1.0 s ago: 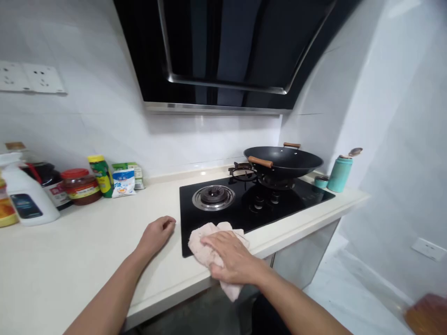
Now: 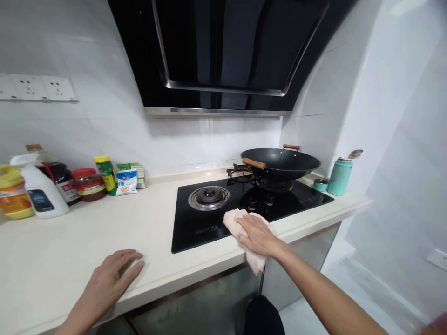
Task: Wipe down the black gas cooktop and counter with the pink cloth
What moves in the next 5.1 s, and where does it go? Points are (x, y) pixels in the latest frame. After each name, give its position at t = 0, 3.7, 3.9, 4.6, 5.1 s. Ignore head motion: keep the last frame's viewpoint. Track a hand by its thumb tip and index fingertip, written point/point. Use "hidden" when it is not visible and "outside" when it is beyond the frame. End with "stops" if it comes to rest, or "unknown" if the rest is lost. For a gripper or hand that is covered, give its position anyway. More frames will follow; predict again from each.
pink cloth: (248, 236) (329, 232) (301, 245) (210, 291) (223, 286)
right hand: (241, 234)/(236, 221) (318, 228)/(322, 229) unknown

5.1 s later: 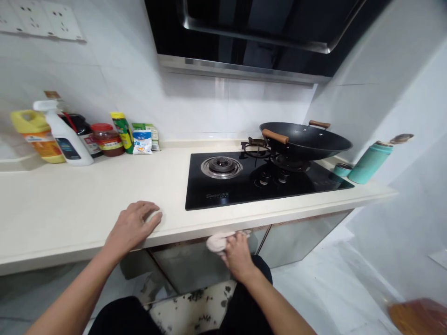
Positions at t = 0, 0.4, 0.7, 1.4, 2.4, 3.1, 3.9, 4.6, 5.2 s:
pink cloth: (225, 242) (277, 234) (213, 249) (183, 266) (216, 218) (168, 241) (245, 196) (181, 217) (168, 226)
left hand: (160, 214)/(159, 213) (161, 215)/(160, 214) (161, 217)/(160, 215) (158, 219)/(159, 216) (153, 217)/(156, 216) (146, 209)/(149, 207) (149, 214)/(151, 212) (142, 211)/(144, 204) (155, 222)/(156, 205)
right hand: (222, 256)/(222, 245) (262, 243)/(267, 230) (204, 265)/(201, 259) (172, 278)/(167, 282) (241, 194)/(241, 195) (154, 231)/(146, 214) (245, 183)/(242, 177) (166, 214)/(168, 199) (216, 203)/(211, 196)

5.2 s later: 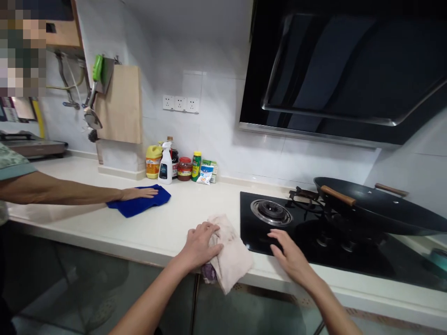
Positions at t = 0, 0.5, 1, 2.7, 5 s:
pink cloth: (223, 253) (226, 238) hidden (106, 239) (208, 285)
left hand: (220, 245)/(220, 229) (243, 230)/(238, 216) unknown
right hand: (274, 245)/(268, 237) (306, 251)/(305, 245) (307, 251)/(307, 246) (309, 256)/(309, 249) (310, 256)/(310, 250)

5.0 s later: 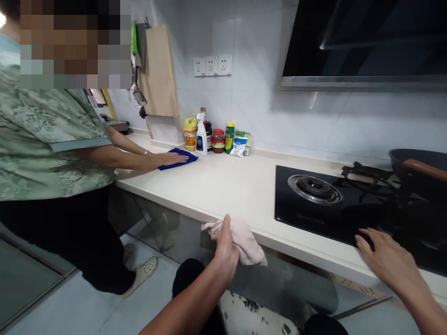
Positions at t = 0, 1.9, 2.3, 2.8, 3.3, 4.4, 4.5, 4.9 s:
pink cloth: (239, 241) (240, 199) (250, 211) (247, 212) (246, 211) (247, 209) (246, 208) (242, 207)
left hand: (227, 217)/(226, 217) (254, 213)/(241, 185) (253, 227)/(252, 206) (258, 223)/(257, 204) (252, 218)/(256, 205) (239, 198)/(245, 193) (237, 197)/(243, 191) (228, 192)/(235, 192)

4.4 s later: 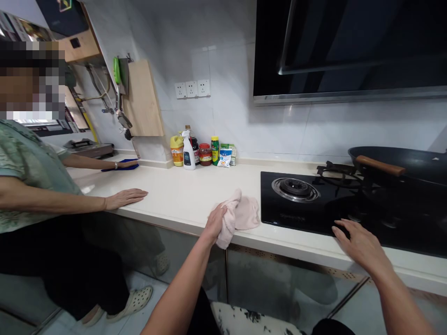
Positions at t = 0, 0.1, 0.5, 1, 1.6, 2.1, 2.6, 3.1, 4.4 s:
pink cloth: (235, 216) (235, 216) (231, 215) (214, 212) (227, 221) (244, 222) (216, 219) (177, 214) (211, 224)
left hand: (227, 206)/(233, 201) (225, 205)/(231, 200) (216, 202)/(223, 201) (226, 207)/(229, 200) (244, 247)/(242, 211) (271, 255)/(260, 214) (219, 244)/(225, 213) (166, 230)/(182, 202) (214, 231)/(218, 223)

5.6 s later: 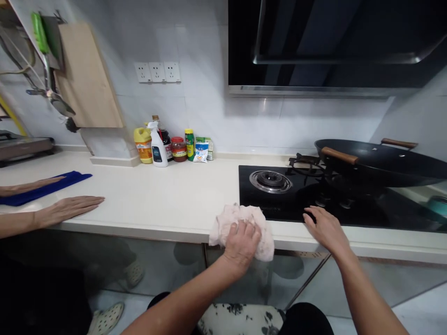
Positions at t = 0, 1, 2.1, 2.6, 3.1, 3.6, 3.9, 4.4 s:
pink cloth: (242, 232) (256, 231) (289, 200) (293, 179) (265, 166) (242, 169) (242, 177) (252, 217)
left hand: (253, 236)/(257, 227) (257, 230)/(261, 206) (236, 187)/(238, 182) (240, 194)/(243, 191) (239, 194)/(239, 195) (219, 176)/(221, 177) (219, 175)/(221, 178) (220, 180)/(222, 182)
right hand: (306, 215)/(305, 210) (251, 213)/(251, 197) (282, 198)/(281, 191) (284, 173)/(287, 170) (264, 168)/(263, 164) (234, 178)/(236, 172) (236, 189)/(236, 184) (263, 233)/(262, 232)

